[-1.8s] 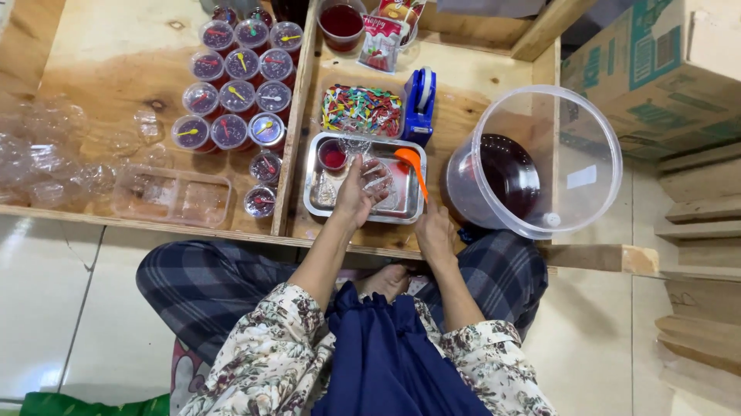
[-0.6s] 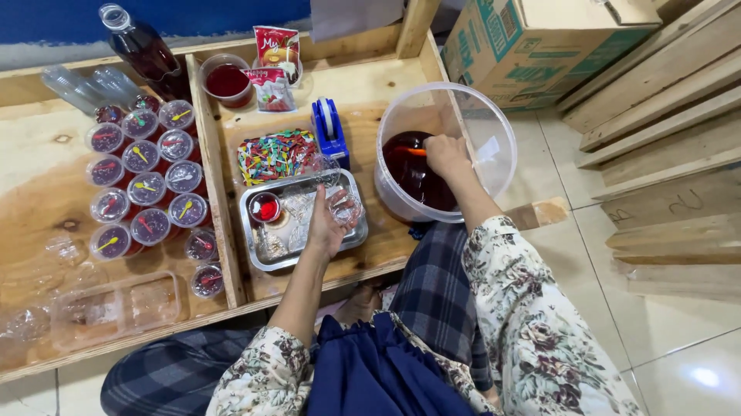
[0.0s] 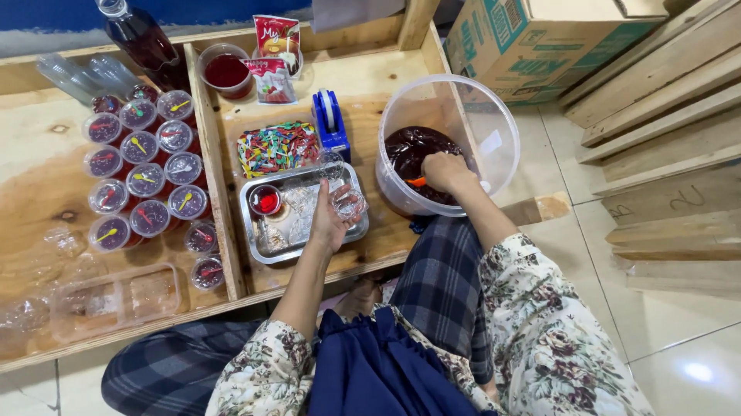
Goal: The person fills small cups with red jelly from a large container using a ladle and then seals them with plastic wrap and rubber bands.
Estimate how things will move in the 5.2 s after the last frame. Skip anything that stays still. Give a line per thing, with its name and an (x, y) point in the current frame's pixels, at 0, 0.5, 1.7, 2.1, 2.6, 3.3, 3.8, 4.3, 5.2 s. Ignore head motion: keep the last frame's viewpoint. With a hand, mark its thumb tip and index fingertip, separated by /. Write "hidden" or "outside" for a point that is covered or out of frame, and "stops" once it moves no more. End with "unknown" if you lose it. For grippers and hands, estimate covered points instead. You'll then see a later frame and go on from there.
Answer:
orange plastic ladle: (419, 181) (433, 160) (414, 161) (444, 157) (407, 175) (433, 185) (403, 170) (426, 159) (441, 152)
small clear cup with hinged lid: (347, 205) (348, 212) (349, 212) (348, 213) (347, 216) (347, 220) (346, 221) (348, 222) (348, 215)
left hand: (320, 177)/(347, 186) (321, 180)/(347, 188) (324, 184)/(347, 193) (325, 186)/(348, 198) (322, 191)/(348, 200) (320, 195)/(347, 204) (319, 196)/(345, 204) (322, 196)/(348, 204) (324, 192)/(348, 199)
right hand: (434, 175)/(428, 178) (448, 161)/(446, 163) (430, 158)/(422, 161) (459, 150)/(458, 154) (421, 167)/(420, 173) (448, 176)/(448, 179) (419, 165)/(414, 171) (444, 157)/(436, 160) (480, 141)/(478, 131)

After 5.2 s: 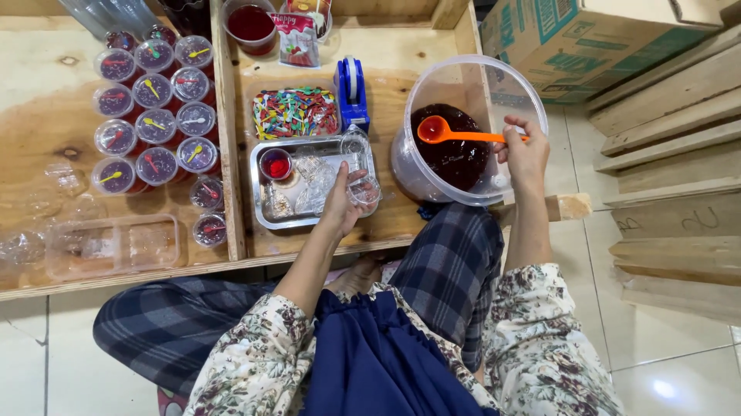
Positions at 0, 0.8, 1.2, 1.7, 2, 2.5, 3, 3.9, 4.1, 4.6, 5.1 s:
orange plastic ladle: (468, 135) (461, 161) (422, 174) (421, 177) (484, 154) (446, 165) (482, 165) (405, 168) (390, 169) (415, 160) (430, 164)
small clear cup with hinged lid: (362, 188) (392, 154) (380, 158) (378, 160) (381, 158) (377, 166) (382, 167) (370, 157) (364, 155) (351, 154) (345, 165)
left hand: (342, 161)/(364, 172) (368, 125)/(396, 135) (356, 129)/(384, 141) (355, 126)/(384, 140) (357, 129)/(387, 141) (351, 136)/(380, 146) (358, 136)/(386, 147) (346, 125)/(375, 137) (337, 124)/(369, 136) (318, 124)/(352, 133) (317, 137)/(345, 142)
right hand: (510, 129)/(509, 118) (545, 156)/(549, 134) (493, 185)/(497, 163) (493, 210)/(490, 201) (564, 176)/(557, 172) (466, 162)/(460, 162) (551, 165)/(545, 153) (495, 175)/(494, 155) (480, 182)/(480, 163) (515, 173)/(515, 154) (479, 206)/(475, 193)

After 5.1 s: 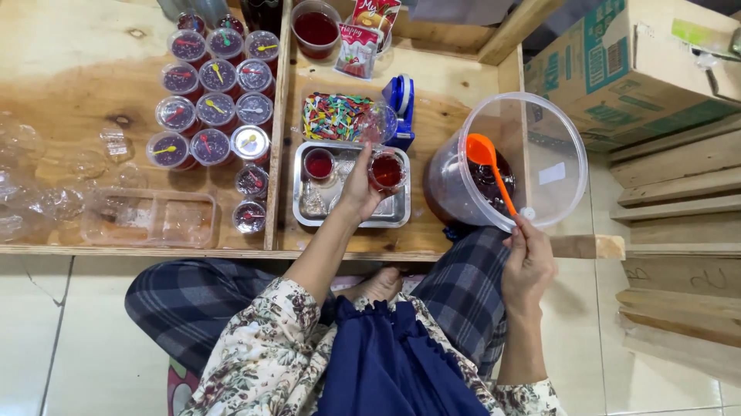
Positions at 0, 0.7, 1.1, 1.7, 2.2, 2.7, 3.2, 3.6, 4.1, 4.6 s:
orange plastic ladle: (498, 177) (405, 181) (374, 158) stops
small clear cup with hinged lid: (387, 171) (352, 179) (360, 185) (363, 189) (365, 186) (361, 182) (353, 177) stops
left hand: (366, 140)/(389, 150) (327, 148)/(354, 156) (338, 158)/(362, 163) (339, 155)/(370, 169) (368, 179)/(366, 167) (363, 173)/(358, 161) (345, 169)/(338, 158) (344, 170)/(337, 158) (345, 170)/(340, 159) (349, 164)/(342, 154)
right hand: (519, 227)/(516, 214) (425, 207)/(422, 196) (408, 216)/(412, 207) (384, 157)/(374, 163) (373, 188)/(374, 174) (366, 173)/(368, 163) (351, 173)/(356, 161) (350, 172)/(357, 162) (355, 170)/(360, 163) (353, 164)/(358, 157)

